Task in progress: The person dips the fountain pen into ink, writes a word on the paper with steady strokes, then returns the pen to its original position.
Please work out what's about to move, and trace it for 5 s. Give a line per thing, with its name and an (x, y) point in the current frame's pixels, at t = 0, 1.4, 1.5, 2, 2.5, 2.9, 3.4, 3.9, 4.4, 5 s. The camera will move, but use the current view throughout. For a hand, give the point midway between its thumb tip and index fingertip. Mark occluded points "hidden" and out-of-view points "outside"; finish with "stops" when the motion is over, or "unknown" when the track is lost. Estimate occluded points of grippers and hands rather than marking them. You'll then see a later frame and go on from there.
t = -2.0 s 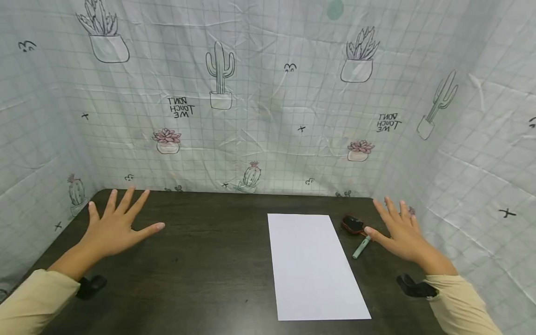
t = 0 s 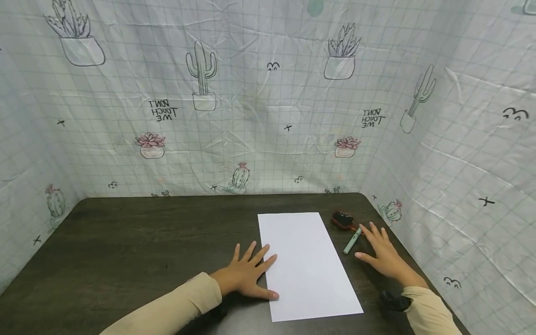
light green pen: (353, 240) (353, 240) (353, 240) (354, 240) (354, 241) (355, 236) (362, 226) (368, 223) (369, 226) (374, 227)
right hand: (365, 238) (361, 238) (361, 238) (362, 238) (361, 238) (363, 233) (366, 224) stops

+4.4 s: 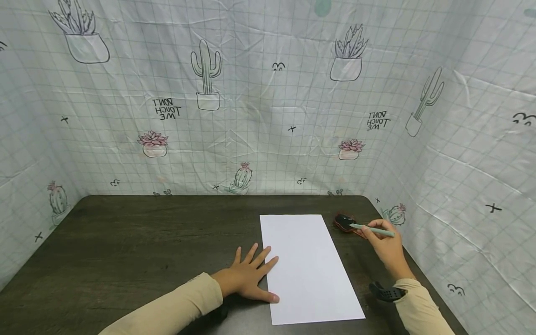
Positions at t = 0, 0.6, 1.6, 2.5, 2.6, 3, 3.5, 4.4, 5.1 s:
light green pen: (373, 230) (377, 231) (370, 219) (363, 216) stops
right hand: (373, 225) (369, 224) (364, 217) (358, 219) stops

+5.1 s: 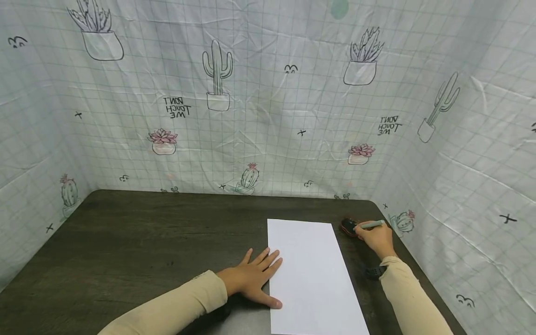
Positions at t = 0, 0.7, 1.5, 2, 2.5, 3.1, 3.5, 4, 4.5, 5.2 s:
light green pen: (368, 224) (369, 224) (334, 242) (318, 247) (316, 247) (315, 248) (319, 248) (328, 248) (336, 249) (340, 250)
right hand: (365, 226) (363, 223) (326, 244) (312, 251) (309, 252) (309, 252) (312, 253) (320, 253) (328, 252) (334, 252)

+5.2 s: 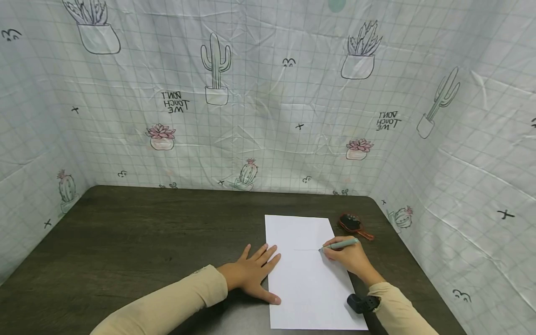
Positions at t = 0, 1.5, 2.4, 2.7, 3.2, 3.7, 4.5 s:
light green pen: (339, 245) (324, 237) (324, 250) (323, 255) (320, 261) (328, 247) (327, 249)
right hand: (332, 247) (319, 239) (320, 252) (319, 258) (313, 265) (321, 250) (322, 251)

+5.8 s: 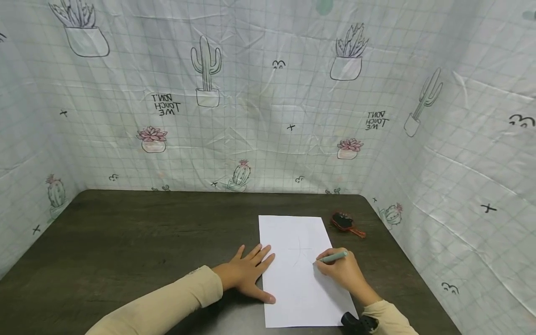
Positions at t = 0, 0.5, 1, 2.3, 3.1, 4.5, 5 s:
light green pen: (330, 258) (335, 261) (338, 262) (352, 236) (348, 227) (357, 243) (355, 242)
right hand: (326, 261) (331, 264) (333, 265) (343, 232) (366, 222) (367, 235) (366, 234)

